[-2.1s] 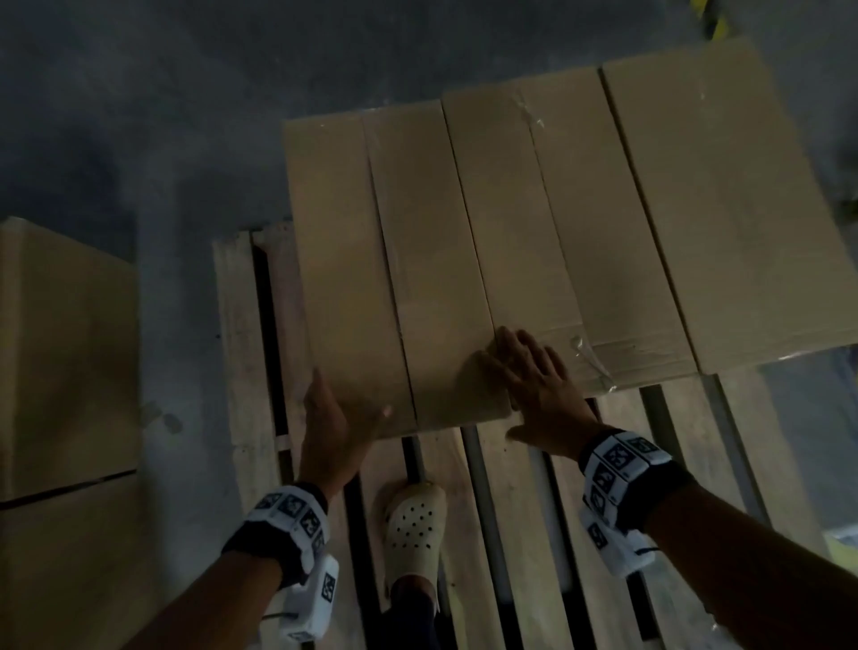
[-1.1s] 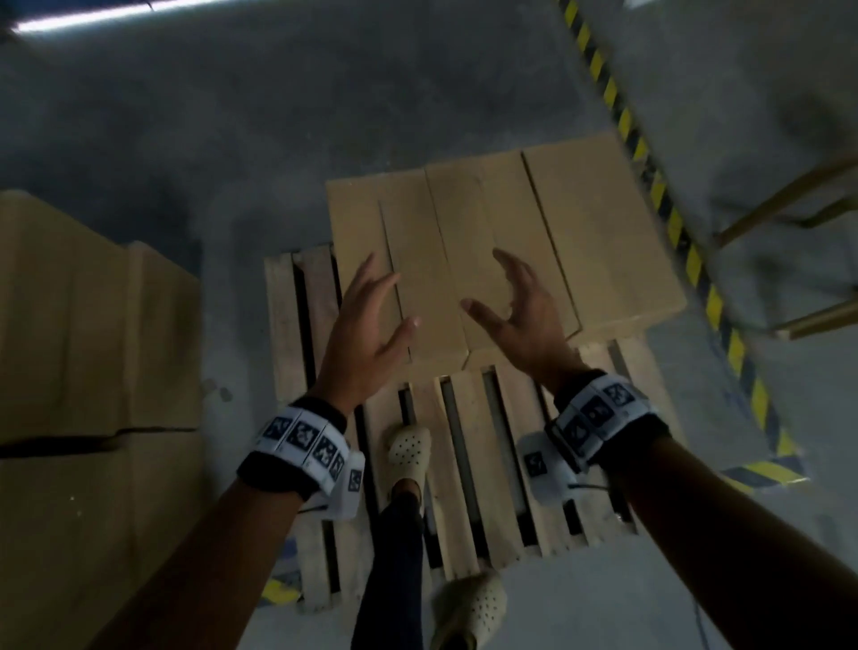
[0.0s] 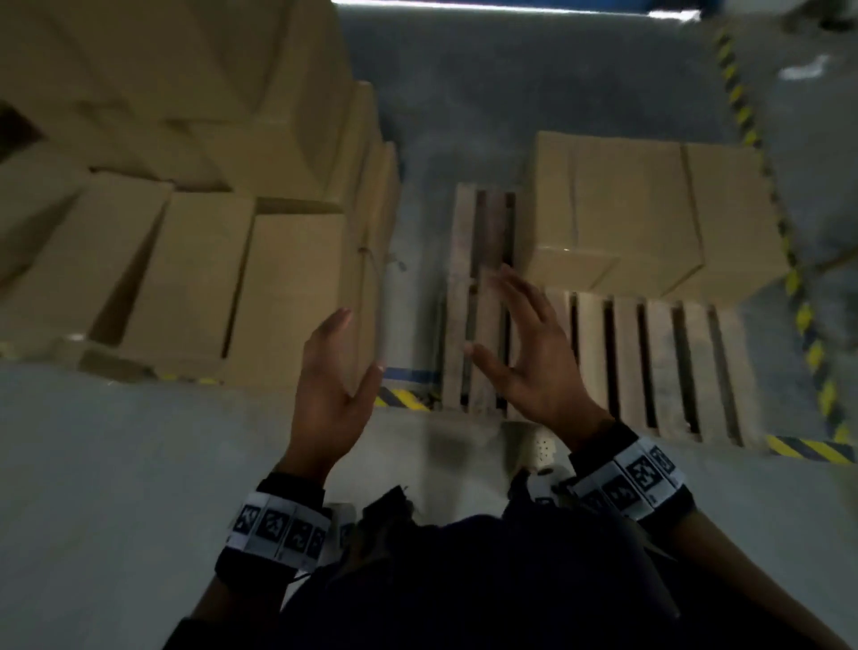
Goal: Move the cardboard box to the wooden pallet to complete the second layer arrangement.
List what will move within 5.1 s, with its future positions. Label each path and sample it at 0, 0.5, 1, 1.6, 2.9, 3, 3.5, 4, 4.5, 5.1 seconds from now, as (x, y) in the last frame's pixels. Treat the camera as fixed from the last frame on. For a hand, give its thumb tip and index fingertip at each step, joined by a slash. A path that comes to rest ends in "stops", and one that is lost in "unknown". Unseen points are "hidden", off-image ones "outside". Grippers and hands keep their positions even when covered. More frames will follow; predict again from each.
long taped cardboard box: (194, 51) (194, 51) (194, 51) outside (251, 116) (250, 127) (246, 104) (246, 157) (251, 176) (358, 149)
left hand: (375, 358)/(349, 312) (178, 368)/(148, 333) (29, 155)/outside outside (42, 19)/(74, 58) (61, 38)/(83, 59) (47, 25)/(76, 39) (33, 22)/(46, 28) (38, 61)/(41, 47) (166, 113)/(171, 97)
right hand: (469, 339)/(492, 281) (256, 355)/(277, 285) (154, 164)/(192, 115) outside (168, 53)/(213, 65) (162, 55)/(216, 82) outside/(112, 9) (166, 101)/(250, 105) (156, 104)/(206, 113) (288, 139)/(356, 120)

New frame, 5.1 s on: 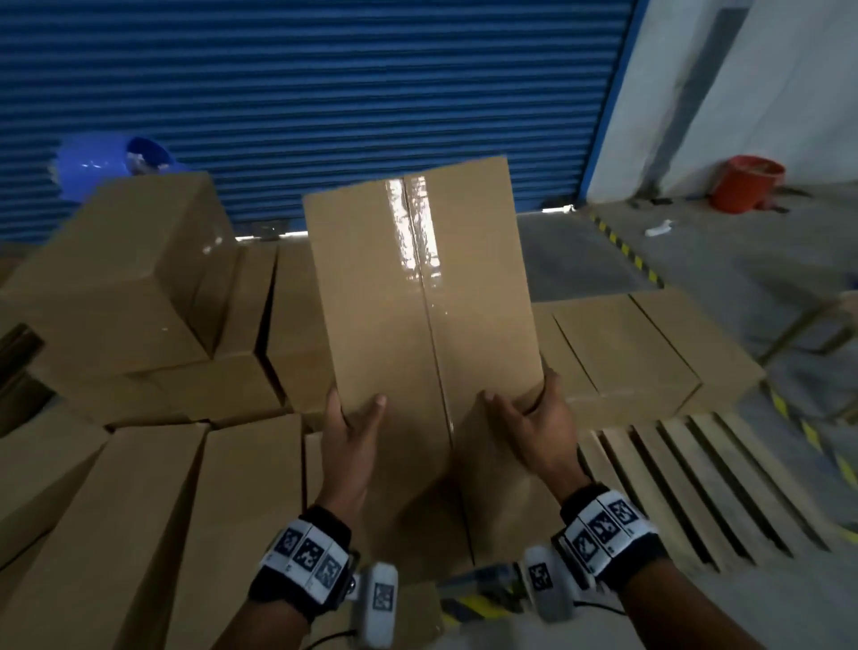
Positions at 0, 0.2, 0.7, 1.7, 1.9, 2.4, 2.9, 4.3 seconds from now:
long taped cardboard box: (436, 362) (522, 352) (621, 318) (492, 321) (494, 345) (499, 364) stops
left hand: (385, 396)/(350, 373) (506, 415)/(454, 391) (618, 357)/(555, 329) (455, 305)/(449, 311) (460, 317)/(454, 333) (480, 359)/(475, 356) (495, 368)/(483, 359) (591, 314)/(580, 297)
right hand: (489, 394)/(529, 363) (612, 409)/(654, 376) (727, 377)/(760, 351) (527, 312)/(537, 305) (526, 334)/(532, 331) (533, 351)/(533, 348) (547, 373)/(546, 366) (623, 318)/(634, 304)

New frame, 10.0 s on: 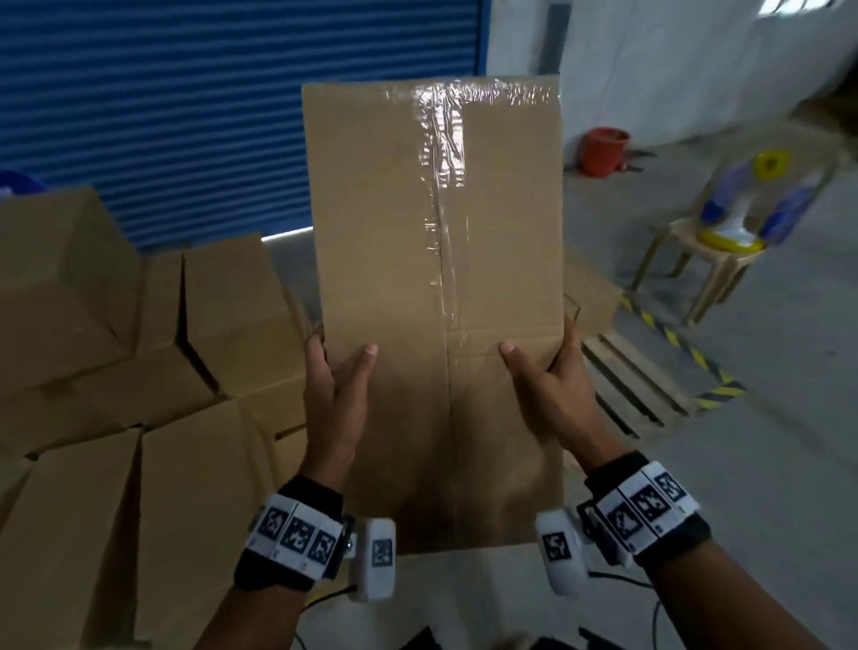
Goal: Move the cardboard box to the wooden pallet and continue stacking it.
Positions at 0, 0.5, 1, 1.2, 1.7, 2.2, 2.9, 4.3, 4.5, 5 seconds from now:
long taped cardboard box: (440, 315) (807, 342) outside outside (828, 220) (741, 247) (682, 352) (648, 346) stops
left hand: (369, 344)/(340, 322) (750, 339)/(700, 308) outside/(814, 285) outside/(808, 264) (806, 218)/(756, 220) (736, 233)/(709, 246) (651, 335)/(658, 345) (635, 325)/(620, 343) (640, 323)/(619, 344) (627, 338)/(617, 348)
right hand: (508, 344)/(549, 305) outside outside outside outside (795, 224)/(784, 224) (709, 334)/(707, 328) (675, 332)/(668, 331) stops

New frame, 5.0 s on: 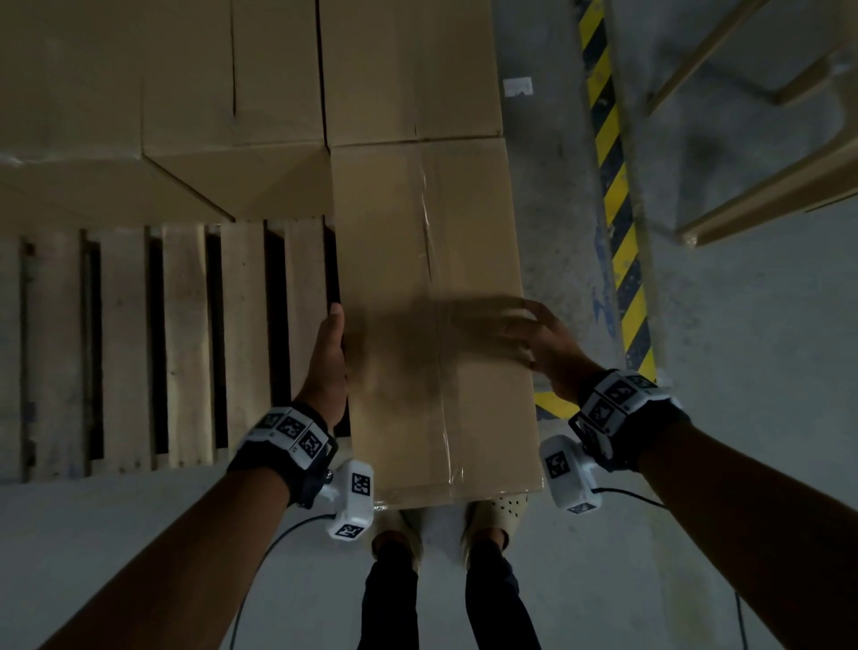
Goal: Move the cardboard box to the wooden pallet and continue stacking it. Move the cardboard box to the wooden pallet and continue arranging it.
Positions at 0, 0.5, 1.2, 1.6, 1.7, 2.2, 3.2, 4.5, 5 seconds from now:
long taped cardboard box: (433, 322) (435, 300) stops
left hand: (337, 306)/(345, 304) (366, 271)/(344, 243) unknown
right hand: (507, 330)/(505, 309) (503, 313)/(541, 253) unknown

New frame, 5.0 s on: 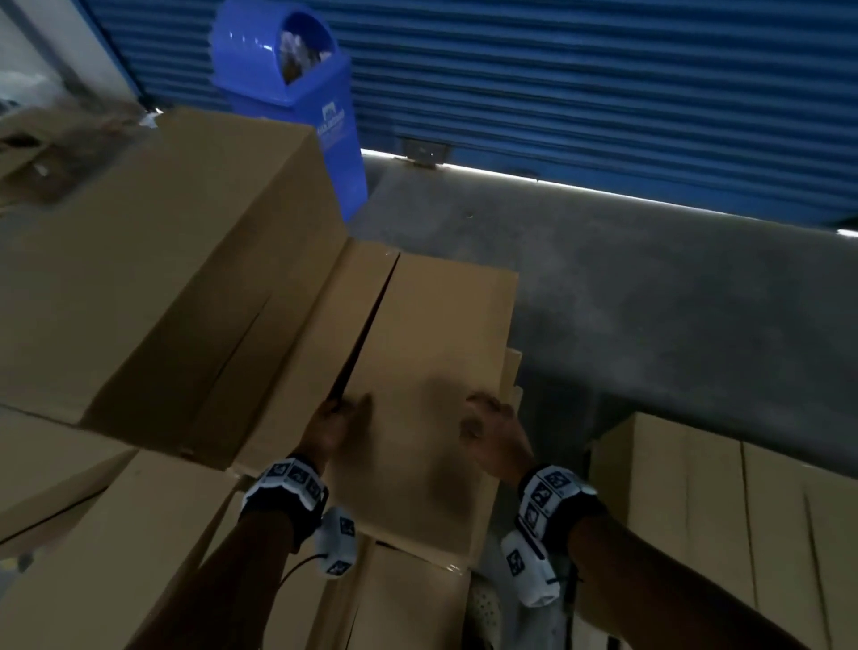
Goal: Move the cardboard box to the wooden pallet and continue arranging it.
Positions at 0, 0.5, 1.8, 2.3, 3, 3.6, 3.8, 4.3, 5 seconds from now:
long taped cardboard box: (422, 395) (487, 402) (578, 520) hidden hidden hidden hidden hidden outside
left hand: (357, 404)/(354, 406) (440, 400)/(455, 396) (430, 615)/(414, 566) unknown
right hand: (464, 428)/(468, 406) (515, 392)/(535, 396) outside unknown

